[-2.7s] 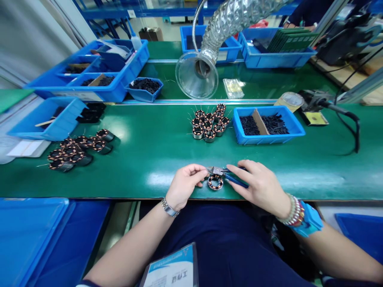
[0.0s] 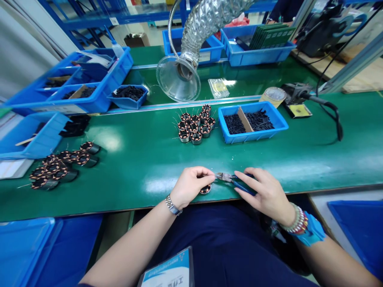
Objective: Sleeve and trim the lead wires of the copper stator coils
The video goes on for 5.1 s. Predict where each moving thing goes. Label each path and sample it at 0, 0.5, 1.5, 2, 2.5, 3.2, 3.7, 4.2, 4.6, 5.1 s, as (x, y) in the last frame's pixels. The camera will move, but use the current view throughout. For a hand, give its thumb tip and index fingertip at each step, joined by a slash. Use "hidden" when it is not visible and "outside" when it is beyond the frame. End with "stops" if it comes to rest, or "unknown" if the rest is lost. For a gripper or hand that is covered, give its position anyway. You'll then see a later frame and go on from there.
copper stator coil: (205, 187) (204, 188) (186, 142) (187, 137) stops
copper stator coil: (87, 159) (87, 159) (87, 159) (84, 158) (168, 170) (198, 181) (200, 186) stops
blue-handled wire cutters: (238, 182) (237, 183) (276, 154) stops
left hand: (217, 177)/(216, 179) (217, 177)/(216, 178) (190, 148)/(189, 146) (109, 152)/(97, 145) (166, 175)/(167, 174) (205, 189)/(202, 174) (208, 195)/(203, 181) (208, 197)/(202, 178) (205, 195)/(205, 180) (207, 197)/(209, 179)
right hand: (240, 189)/(236, 174) (240, 189)/(234, 175) (258, 164)/(259, 153) unknown

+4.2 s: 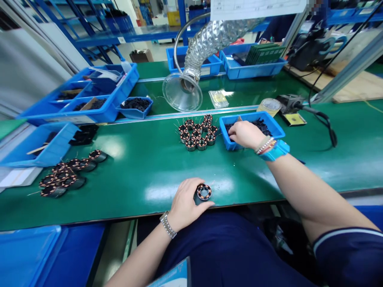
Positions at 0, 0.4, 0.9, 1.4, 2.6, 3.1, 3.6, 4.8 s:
left hand: (212, 202)/(206, 183) (209, 201)/(209, 186) (211, 202)/(212, 185) (211, 201)/(212, 185) (210, 201)/(212, 185) (210, 201)/(212, 185) (211, 201)/(212, 184) (200, 198)/(208, 190)
right hand: (231, 136)/(230, 137) (234, 135)/(233, 135) (217, 173)/(217, 176) (216, 174)/(216, 178) (214, 183)/(212, 183) (214, 182)/(212, 183) (214, 183)/(211, 185) (213, 188)/(216, 198)

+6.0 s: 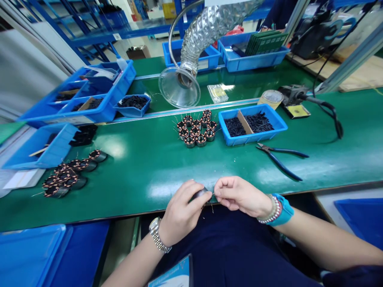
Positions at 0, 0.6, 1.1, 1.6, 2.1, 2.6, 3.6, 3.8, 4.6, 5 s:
copper stator coil: (202, 195) (202, 193) (203, 193) (205, 190) (210, 180) stops
blue-handled wire cutters: (281, 158) (281, 158) (281, 158) (281, 158) (281, 158) (281, 158) (281, 158) (281, 158) (270, 155) (230, 194)
left hand: (202, 203)/(211, 195) (199, 199)/(209, 192) (211, 202)/(205, 186) (211, 195)/(204, 182) (213, 191)/(212, 172) (181, 185)/(173, 169) (188, 193)/(178, 170) (188, 196)/(179, 173) (191, 198)/(182, 181) (194, 201)/(188, 192)
right hand: (215, 193)/(218, 197) (216, 185)/(217, 195) (215, 189)/(218, 195) (217, 191)/(207, 187) (225, 192)/(217, 180) (228, 185)/(221, 177) (225, 192)/(216, 183) (224, 193)/(216, 184) (267, 165)/(271, 151) (238, 197)/(230, 181)

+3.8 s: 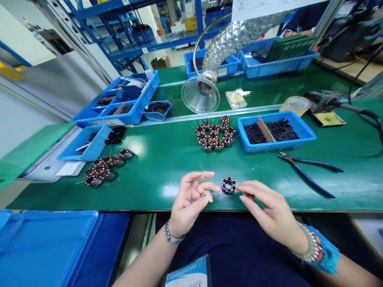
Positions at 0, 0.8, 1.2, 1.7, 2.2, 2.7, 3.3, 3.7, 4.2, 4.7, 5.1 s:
blue-handled wire cutters: (306, 169) (295, 166) (250, 202) (248, 203) stops
left hand: (209, 198)/(202, 175) (211, 201)/(206, 184) (213, 204)/(213, 194) (212, 207)/(213, 199) (214, 208)/(212, 199) (213, 207)/(212, 200) (211, 207)/(211, 200) (210, 208)/(220, 211) (211, 208)/(220, 213) stops
right hand: (244, 201)/(235, 191) (291, 175)/(295, 161) (258, 206)/(250, 188) (255, 207)/(245, 190) (256, 209)/(248, 190) (255, 209)/(246, 190) (255, 209)/(246, 192) (254, 209)/(247, 189) (254, 210)/(246, 191) stops

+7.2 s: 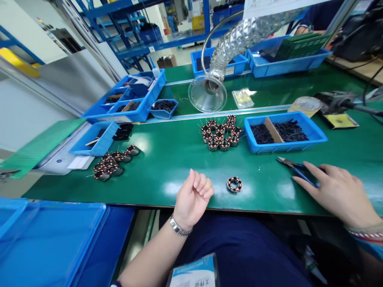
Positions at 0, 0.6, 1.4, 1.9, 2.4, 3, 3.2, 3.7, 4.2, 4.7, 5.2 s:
blue-handled wire cutters: (301, 171) (310, 175) stops
left hand: (192, 170)/(195, 188) (201, 175)/(204, 181) (228, 183)/(229, 185) (210, 177)/(210, 180) (218, 180)/(220, 182) (214, 175)/(215, 178) (221, 176)/(224, 174) (211, 161)/(211, 164) (226, 185)/(223, 188) (220, 180)/(219, 185) (220, 179)/(218, 183)
right hand: (296, 178)/(303, 163) (235, 193)/(231, 174) (234, 193)/(232, 175) (234, 193)/(233, 176) (234, 193)/(232, 176) (235, 193)/(232, 175) (235, 192)/(233, 175) (234, 193)/(234, 176) (230, 193)/(235, 184) (230, 191)/(238, 185) (230, 191)/(238, 185)

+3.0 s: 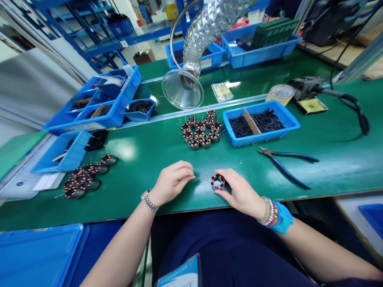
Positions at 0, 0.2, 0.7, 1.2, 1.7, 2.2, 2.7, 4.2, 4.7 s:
blue-handled wire cutters: (287, 163) (287, 163) (287, 163) (287, 163) (287, 163) (287, 163) (287, 163) (240, 174) (240, 174)
left hand: (194, 176)/(197, 179) (203, 175)/(206, 173) (190, 162)/(191, 165) (208, 184)/(206, 187) (201, 180)/(201, 185) (201, 180)/(200, 184) (219, 187)/(212, 171) (221, 169)/(221, 170) (221, 168)/(221, 170)
right hand: (217, 191)/(213, 173) (218, 190)/(214, 173) (217, 191)/(215, 174) (214, 191)/(218, 181) (213, 189)/(221, 182) (214, 190)/(221, 182) (233, 187)/(238, 167) (240, 182)/(238, 166) (240, 182)/(238, 168)

